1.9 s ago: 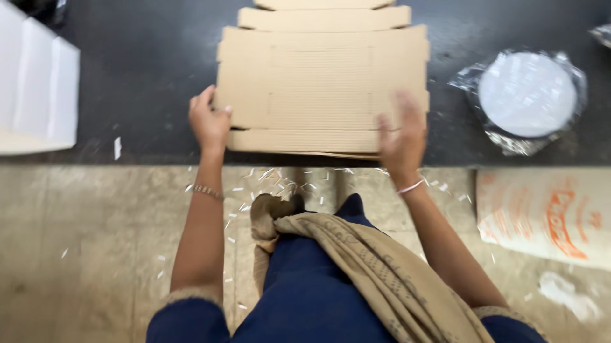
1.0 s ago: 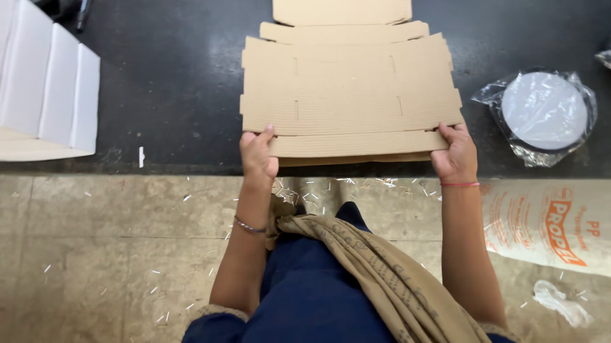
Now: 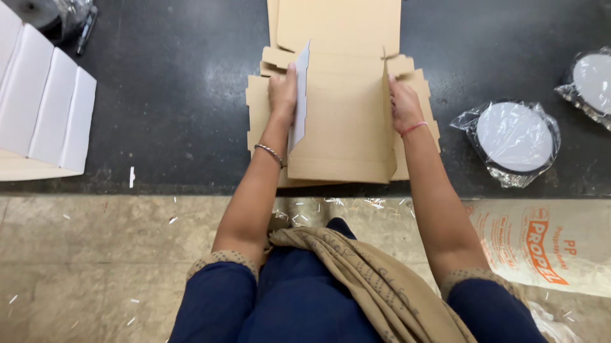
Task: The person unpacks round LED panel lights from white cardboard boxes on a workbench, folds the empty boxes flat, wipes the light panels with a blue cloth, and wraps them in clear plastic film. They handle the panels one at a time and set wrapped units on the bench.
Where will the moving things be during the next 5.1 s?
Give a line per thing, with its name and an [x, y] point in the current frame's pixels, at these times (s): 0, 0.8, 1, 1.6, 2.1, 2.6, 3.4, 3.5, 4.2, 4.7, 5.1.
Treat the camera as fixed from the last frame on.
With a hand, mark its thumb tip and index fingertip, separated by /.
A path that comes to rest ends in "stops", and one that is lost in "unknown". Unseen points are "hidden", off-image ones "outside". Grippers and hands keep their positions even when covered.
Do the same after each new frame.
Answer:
white and brown folding cardboard box: [346, 112] [343, 121] [341, 122] [342, 123] [346, 117] [342, 118] [348, 127] [350, 131] [349, 144] [351, 140] [348, 131]
left hand: [291, 65]/[283, 77] [324, 83]/[321, 78] [322, 63]/[313, 71] [290, 43]/[300, 59] [320, 200]/[314, 181] [308, 164]/[311, 142] [299, 68]/[309, 71] [297, 76]/[302, 76] [289, 80]/[305, 84] [286, 86]/[298, 90] [291, 92]/[291, 94]
right hand: [389, 68]/[383, 78] [361, 89]/[364, 81] [355, 84]/[361, 82] [400, 35]/[372, 60] [361, 203]/[369, 189] [343, 191]/[343, 172] [367, 178]/[361, 177] [368, 186]/[361, 183] [443, 116]/[438, 114] [371, 148]/[377, 127] [359, 205]/[351, 186]

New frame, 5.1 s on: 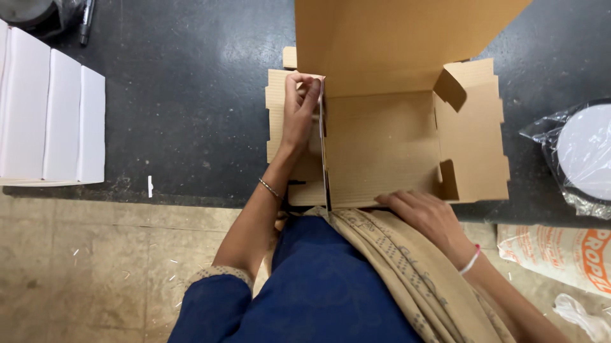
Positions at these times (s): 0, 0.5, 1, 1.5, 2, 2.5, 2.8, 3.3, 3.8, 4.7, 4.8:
white and brown folding cardboard box: [382, 133] [380, 104] [385, 105] [407, 123] [385, 122] [385, 136] [385, 135] [390, 129] [397, 124] [402, 109] [402, 113]
left hand: [315, 82]/[315, 81] [324, 79]/[321, 68] [327, 74]/[319, 63] [344, 101]/[331, 78] [324, 88]/[327, 83] [324, 93]/[326, 86] [325, 92]/[325, 85] [329, 100]/[324, 86] [357, 95]/[319, 72] [368, 161]/[375, 140] [374, 159]/[372, 145]
right hand: [390, 225]/[382, 200] [388, 180]/[352, 161] [384, 181]/[352, 151] [355, 146]/[344, 95] [337, 164]/[333, 122] [396, 224]/[379, 205] [363, 209]/[349, 178] [366, 205]/[345, 154] [367, 203]/[382, 177] [391, 179]/[401, 158] [382, 176]/[395, 164]

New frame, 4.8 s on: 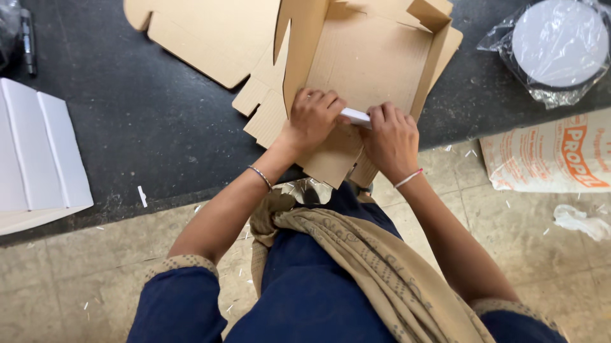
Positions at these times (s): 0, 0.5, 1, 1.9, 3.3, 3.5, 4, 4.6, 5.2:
white and brown folding cardboard box: [363, 62] [366, 62] [325, 51] [311, 46] [297, 35] [292, 31] [294, 37] [299, 43] [331, 56]
round LED panel light in clear plastic: [559, 43] [559, 43] [559, 43] [559, 43] [559, 43] [559, 43] [559, 43] [559, 43] outside
left hand: [350, 116]/[344, 102] [343, 115]/[333, 106] [384, 94]/[367, 77] [374, 131]/[322, 104] [317, 87]/[307, 79] [312, 86]/[292, 65] [335, 84]/[323, 83] [349, 75]/[333, 81] [359, 118]/[357, 118]
right hand: [361, 129]/[370, 113] [348, 126]/[363, 118] [430, 50]/[446, 42] [406, 70]/[393, 67] [373, 26]/[344, 30] [356, 29]/[325, 28] [347, 75]/[337, 54] [352, 74]/[346, 39] outside

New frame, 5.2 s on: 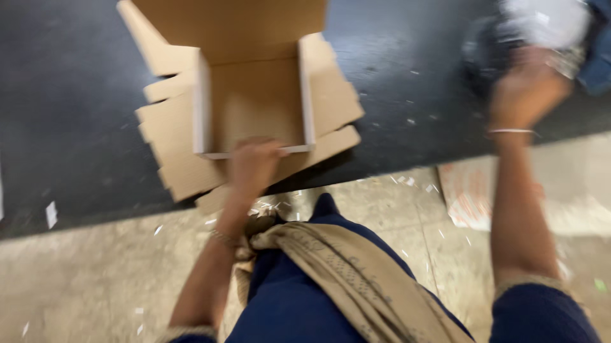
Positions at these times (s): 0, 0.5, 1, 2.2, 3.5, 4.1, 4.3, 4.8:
white and brown folding cardboard box: [254, 95] [255, 102] [257, 94] [265, 107] [248, 38] [241, 41] [243, 41] [259, 31]
round LED panel light in clear plastic: [530, 33] [293, 85] [263, 115] hidden hidden hidden hidden hidden
left hand: [282, 152]/[281, 152] [211, 124]/[201, 113] [161, 28]/outside [237, 175]/[223, 134] outside [171, 39]/[161, 37] [174, 24]/[162, 29] [158, 57]/[163, 58]
right hand: [532, 47]/[528, 50] [343, 41]/[335, 45] [328, 1]/outside [327, 153]/[316, 109] outside [305, 20]/[315, 12] outside/[334, 1] [310, 13]/outside

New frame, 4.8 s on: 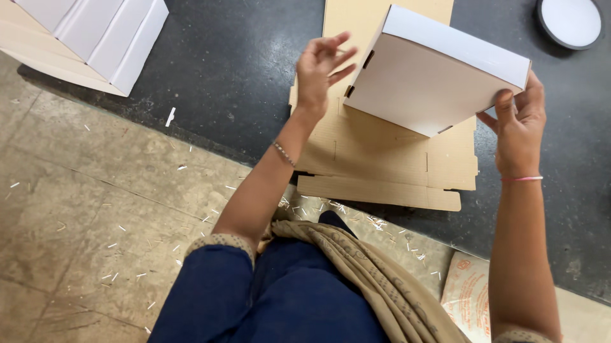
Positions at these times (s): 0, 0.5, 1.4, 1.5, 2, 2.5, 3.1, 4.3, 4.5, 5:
white and brown folding cardboard box: [434, 74] [436, 81] [424, 78] [422, 81] [370, 136] [174, 42] [172, 53] [210, 60] stops
white and brown folding cardboard box: [384, 138] [384, 138] [384, 138] [384, 138] [384, 138] [384, 138] [384, 138] [409, 137] [407, 135] [419, 138]
left hand: [336, 45]/[337, 47] [336, 78]/[338, 81] [219, 141]/[217, 145] [234, 137]/[230, 125] [320, 130]/[325, 123] [159, 75]/[137, 61] [191, 94]/[132, 90] [323, 130]/[318, 96] [328, 117]/[321, 88] [327, 132]/[321, 118]
right hand: [502, 90]/[515, 66] [500, 92]/[511, 66] [486, 115]/[468, 125] [477, 149]/[460, 131] [420, 105]/[426, 87] [266, 86]/[286, 67] [244, 75]/[259, 44] [495, 195]/[522, 193] [478, 182]/[499, 180] [511, 186]/[516, 165]

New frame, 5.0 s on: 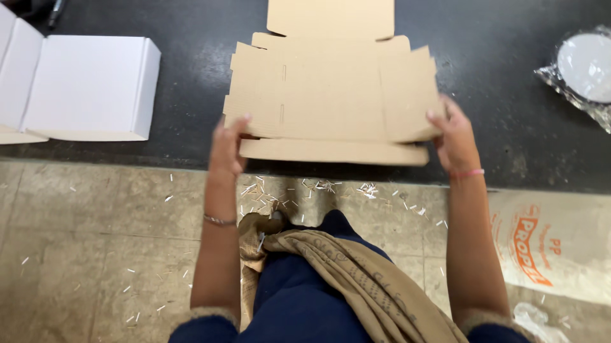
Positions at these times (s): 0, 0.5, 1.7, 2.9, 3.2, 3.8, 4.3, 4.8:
left hand: [248, 117]/[245, 106] [252, 126]/[244, 110] [297, 65]/[292, 42] [206, 70]/[220, 69] [298, 183]/[293, 160] [309, 157]/[299, 138] [313, 138]/[300, 108] [248, 109]/[243, 104]
right hand: [431, 109]/[436, 89] [404, 126]/[408, 107] [372, 72]/[400, 51] [463, 89]/[431, 96] [345, 178]/[354, 168] [324, 189]/[337, 157] [309, 195]/[309, 151] [309, 189]/[313, 146]

